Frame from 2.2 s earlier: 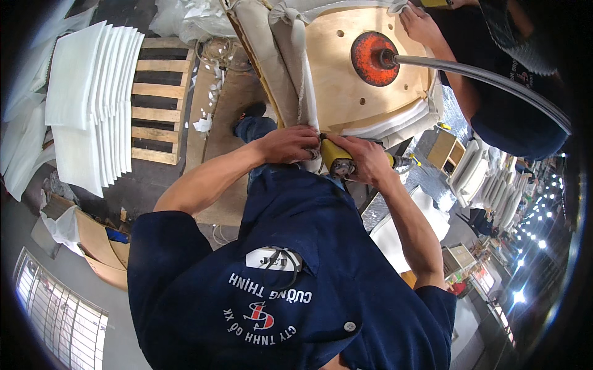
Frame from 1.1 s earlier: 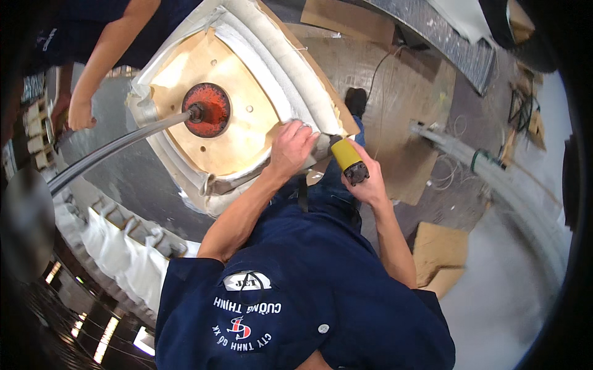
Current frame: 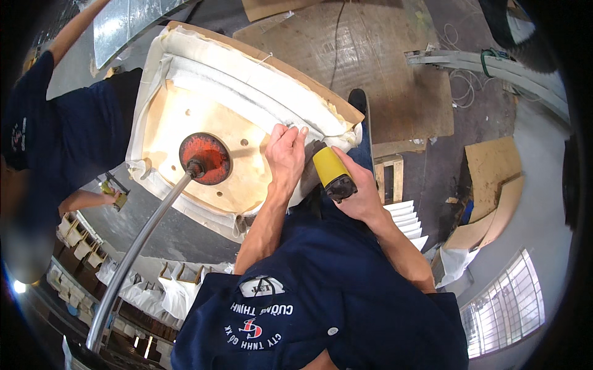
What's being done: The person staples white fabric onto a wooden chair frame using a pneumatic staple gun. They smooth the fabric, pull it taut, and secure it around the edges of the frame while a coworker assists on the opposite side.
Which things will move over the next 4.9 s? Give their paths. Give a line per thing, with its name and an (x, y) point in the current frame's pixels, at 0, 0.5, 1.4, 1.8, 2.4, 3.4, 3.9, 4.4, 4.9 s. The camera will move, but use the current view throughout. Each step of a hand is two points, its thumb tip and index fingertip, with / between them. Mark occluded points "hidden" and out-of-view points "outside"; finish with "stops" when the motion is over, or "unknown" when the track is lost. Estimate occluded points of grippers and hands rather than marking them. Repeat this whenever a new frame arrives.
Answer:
yellow pneumatic staple gun: (333, 173) (324, 164) (338, 159) (335, 151) (323, 144) (316, 152) (316, 153) (309, 132) (333, 109)
left hand: (305, 132)/(299, 138) (306, 126)/(300, 134) (300, 132)/(290, 132) (300, 123)/(297, 122) (296, 126)/(299, 117) (303, 118)/(300, 113) (298, 110)/(293, 107) (290, 98)/(284, 96) (276, 83)/(272, 81)
right hand: (330, 189)/(334, 147) (318, 181)/(329, 139) (334, 174)/(336, 136) (328, 168)/(328, 131) (321, 161)/(320, 122) (317, 167)/(312, 128) (315, 166)/(310, 128) (318, 149)/(307, 115) (334, 125)/(325, 114)

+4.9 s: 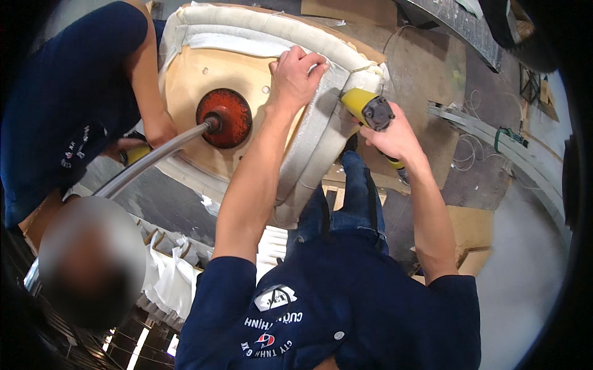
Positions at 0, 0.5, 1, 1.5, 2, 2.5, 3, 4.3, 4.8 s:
yellow pneumatic staple gun: (370, 111) (369, 87) (351, 73) (343, 73) (340, 88) (330, 121) (318, 149) (319, 161) (317, 171)
left hand: (326, 67)/(323, 64) (348, 123)/(346, 91) (348, 132)/(337, 92) (343, 131)/(329, 91) (334, 135)/(315, 96) (330, 140)/(302, 99) (320, 154)/(292, 114) (319, 184)/(301, 153) (315, 187)/(298, 157)
right hand: (364, 125)/(359, 113) (361, 103)/(362, 96) (349, 91)/(348, 85) (344, 94)/(342, 88) (338, 109)/(341, 102) (330, 140)/(329, 124) (313, 170)/(313, 150) (321, 175)/(311, 150) (318, 185)/(305, 160)

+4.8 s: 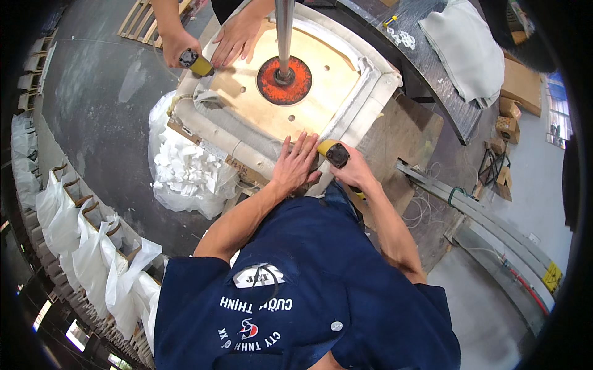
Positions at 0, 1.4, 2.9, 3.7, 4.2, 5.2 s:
yellow pneumatic staple gun: (335, 154) (345, 156) (415, 206) (451, 152) (441, 69) (424, 50)
left hand: (318, 174)/(317, 142) (302, 189)/(318, 174) (380, 173)/(387, 164) (449, 86)/(449, 83) (385, 90)/(378, 90) (403, 78)/(396, 78)
right hand: (332, 166)/(328, 143) (344, 167)/(340, 148) (403, 209)/(411, 198) (435, 155)/(435, 156) (424, 76)/(425, 66) (464, 96)/(463, 97)

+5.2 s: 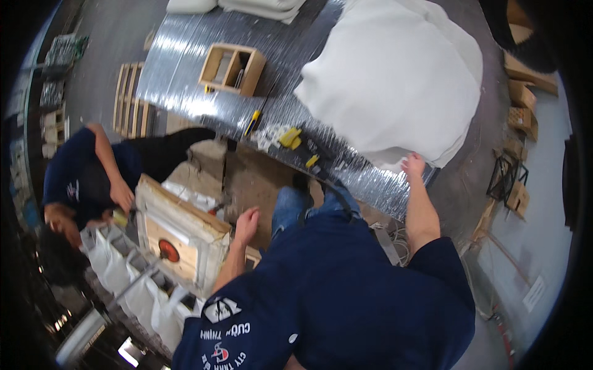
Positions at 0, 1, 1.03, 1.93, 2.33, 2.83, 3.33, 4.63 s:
white fabric sheet: (394, 79) (398, 84) (396, 84) (391, 76) (350, 102) (252, 207) (272, 241) (175, 167)
left hand: (255, 214)/(256, 209) (271, 217)/(273, 213) (272, 215)/(273, 211) (275, 212)/(276, 207) (312, 185)/(325, 186) (216, 250)/(225, 223) (247, 271)/(250, 260) (128, 224)/(125, 210)
right hand: (405, 154)/(409, 151) (431, 146)/(431, 154) (431, 145)/(430, 153) (447, 135)/(439, 129) (379, 147)/(363, 128) (272, 220)/(261, 207) (276, 239)/(270, 229) (224, 169)/(218, 166)

